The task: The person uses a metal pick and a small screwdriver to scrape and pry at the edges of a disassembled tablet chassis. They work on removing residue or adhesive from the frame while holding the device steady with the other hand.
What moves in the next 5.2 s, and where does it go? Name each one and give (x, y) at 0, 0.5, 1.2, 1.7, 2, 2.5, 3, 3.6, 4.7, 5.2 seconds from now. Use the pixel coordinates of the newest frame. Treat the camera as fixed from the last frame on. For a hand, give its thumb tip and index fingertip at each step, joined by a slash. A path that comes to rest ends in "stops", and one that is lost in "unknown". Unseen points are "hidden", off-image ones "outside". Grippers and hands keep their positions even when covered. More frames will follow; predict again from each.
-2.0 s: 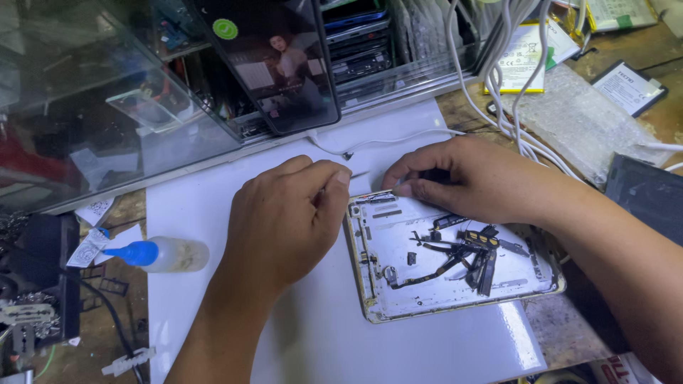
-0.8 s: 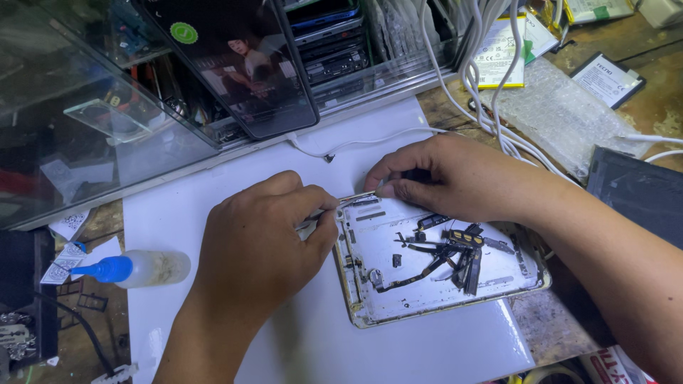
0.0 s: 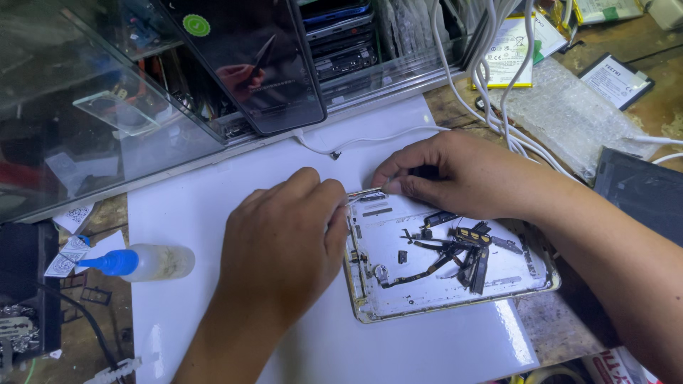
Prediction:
metal tweezers: (348, 197) (330, 204) (324, 202) (324, 196) (323, 196) (324, 196) (320, 194) (322, 205) (329, 202) (315, 203)
left hand: (342, 213)/(333, 212) (338, 209)/(334, 202) (336, 205)/(334, 198) (334, 201)/(338, 195) (338, 200)/(340, 191) (332, 200)/(334, 190) (337, 195)/(337, 188) (329, 211)/(327, 206) (340, 208)/(344, 198) (328, 205)/(329, 200)

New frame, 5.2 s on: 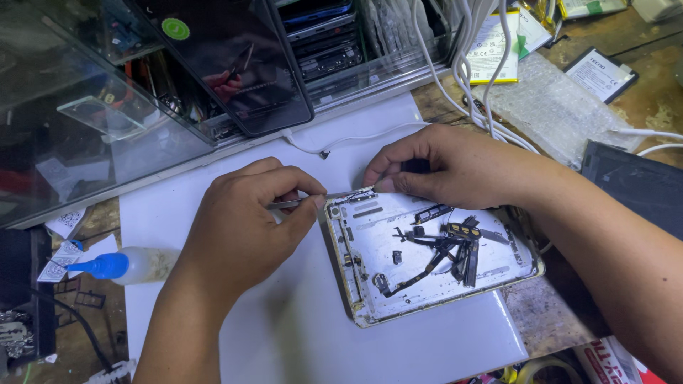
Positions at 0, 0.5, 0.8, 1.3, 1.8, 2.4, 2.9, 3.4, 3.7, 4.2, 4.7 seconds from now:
left hand: (319, 202)/(320, 198) (319, 207)/(319, 200) (320, 209)/(323, 201) (318, 208)/(320, 200) (314, 204)/(309, 195) (319, 204)/(310, 201) (312, 198)/(310, 188) (315, 198)/(313, 188) (309, 201)/(308, 193) (312, 204)/(309, 198) (312, 203)/(313, 192)
right hand: (385, 190)/(366, 189) (388, 192)/(368, 191) (386, 191)/(366, 191) (386, 191)/(368, 192) (384, 183)/(361, 177) stops

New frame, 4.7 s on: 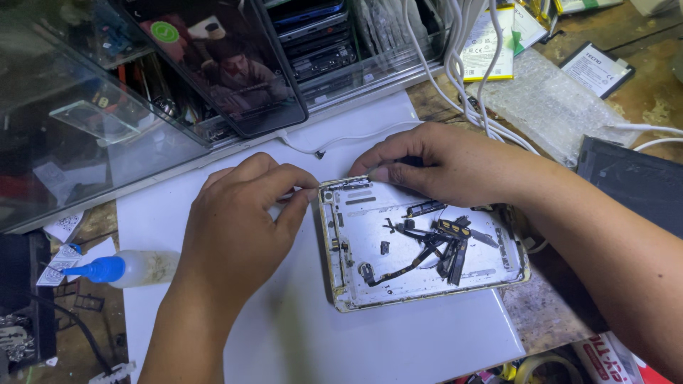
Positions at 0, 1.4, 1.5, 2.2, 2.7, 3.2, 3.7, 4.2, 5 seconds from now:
metal tweezers: (304, 191) (301, 191) (301, 191) (368, 225) (391, 246) (404, 241) (359, 214) (338, 193) (325, 206)
black flex cable with gold contacts: (433, 240) (433, 240) (433, 240) (433, 240) (433, 240) (429, 241) (414, 230) (405, 235) (405, 235)
left hand: (308, 201)/(307, 190) (309, 201)/(308, 192) (311, 202)/(310, 191) (383, 252)/(370, 223) (388, 255)/(382, 237) (399, 256)/(395, 226) (372, 223)/(363, 211) (361, 194)/(362, 191) (343, 215)/(334, 203)
right hand: (378, 180)/(353, 177) (383, 181)/(353, 180) (381, 182)/(353, 180) (379, 183)/(357, 178) (377, 180)/(355, 173) (375, 174)/(357, 165) (379, 176)/(363, 172) (387, 224)/(376, 207) (375, 216)/(357, 174)

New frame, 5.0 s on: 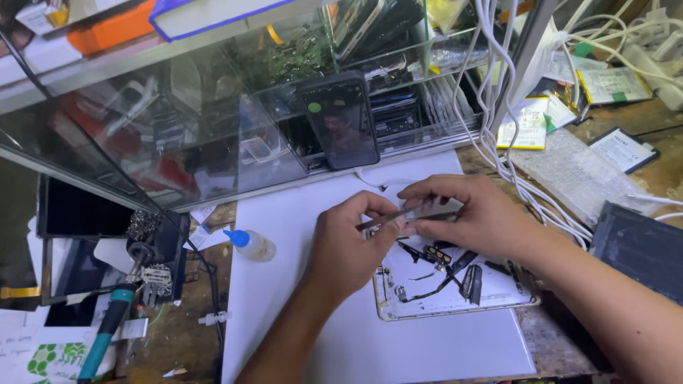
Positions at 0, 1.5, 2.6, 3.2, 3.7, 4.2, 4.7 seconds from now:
metal tweezers: (382, 219) (394, 223) (395, 227) (397, 233) stops
left hand: (394, 227)/(389, 218) (404, 230)/(408, 214) (405, 233)/(392, 226) (404, 239)/(393, 231) stops
right hand: (417, 231)/(408, 200) (427, 232)/(423, 220) (358, 127)/(365, 107) (250, 78)/(255, 61) (239, 80)/(242, 63) (234, 81)/(226, 67) (235, 78)/(225, 65)

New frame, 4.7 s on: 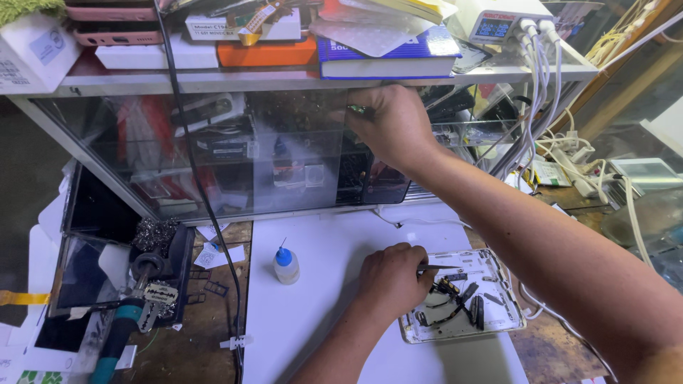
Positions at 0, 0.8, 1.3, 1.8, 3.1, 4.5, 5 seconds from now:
metal tweezers: (427, 267) (417, 250) (390, 241) (394, 248) stops
white tablet chassis: (461, 295) (461, 295) (461, 295) (466, 309) (462, 315) stops
left hand: (433, 273)/(419, 269) (420, 254)/(410, 258) (401, 233)/(399, 253) (407, 241)/(401, 254) (406, 250)/(396, 257) (405, 247)/(395, 261) (412, 252)/(405, 263)
right hand: (338, 115)/(331, 103) (460, 214)/(457, 196) (459, 258)/(449, 248) (445, 266)/(439, 257) (444, 284)/(435, 282) (439, 286)/(431, 272) (436, 290)/(430, 274)

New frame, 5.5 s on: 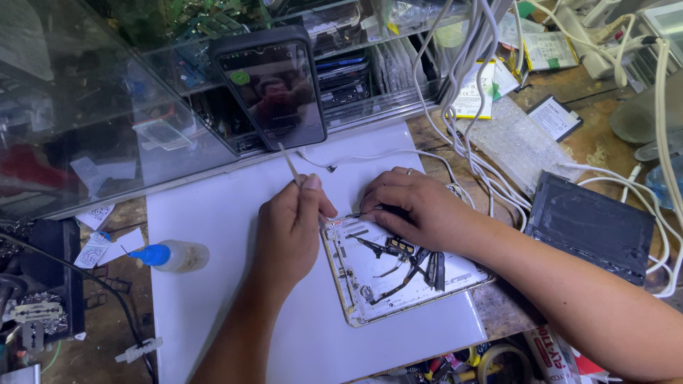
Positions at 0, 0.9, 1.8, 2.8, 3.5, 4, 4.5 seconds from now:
metal tweezers: (300, 182) (337, 196) (312, 199) (336, 216) (312, 207) (310, 202) (314, 202)
left hand: (314, 178)/(327, 209) (357, 212)/(352, 210) (319, 184)/(332, 204) (335, 212)/(336, 214) (322, 210)/(323, 213) (322, 205)/(324, 211) (327, 204)/(325, 208)
right hand: (373, 222)/(370, 213) (386, 221)/(371, 206) (391, 221)/(374, 218) (390, 224)/(373, 222) (386, 230)/(369, 227) (383, 230)/(367, 222) (380, 236)/(365, 224)

